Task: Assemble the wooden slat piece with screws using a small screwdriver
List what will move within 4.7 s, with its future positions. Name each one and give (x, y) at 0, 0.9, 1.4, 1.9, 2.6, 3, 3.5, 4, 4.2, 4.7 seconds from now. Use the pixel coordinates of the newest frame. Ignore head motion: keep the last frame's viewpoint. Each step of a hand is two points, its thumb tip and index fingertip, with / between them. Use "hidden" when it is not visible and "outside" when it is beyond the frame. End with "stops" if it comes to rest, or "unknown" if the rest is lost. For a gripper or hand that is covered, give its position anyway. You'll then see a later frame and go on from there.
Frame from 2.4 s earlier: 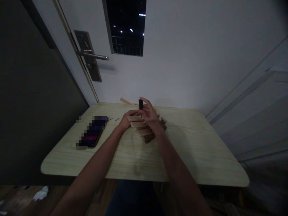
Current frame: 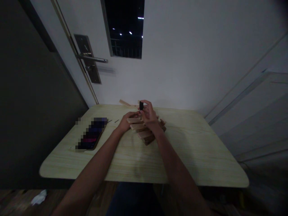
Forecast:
left hand: (139, 119)/(140, 114) (139, 118)/(139, 115) (127, 109)/(140, 112) (134, 113)/(141, 114) (132, 112)/(140, 118) (134, 113)/(140, 118) (133, 113)/(140, 117) (134, 114)/(140, 118) (134, 114)/(141, 117) (129, 109)/(139, 116)

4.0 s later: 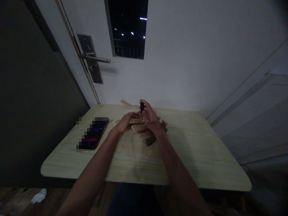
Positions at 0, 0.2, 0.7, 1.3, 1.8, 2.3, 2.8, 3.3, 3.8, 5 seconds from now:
left hand: (135, 115)/(141, 119) (135, 114)/(142, 117) (131, 109)/(140, 117) (138, 117)/(140, 113) stops

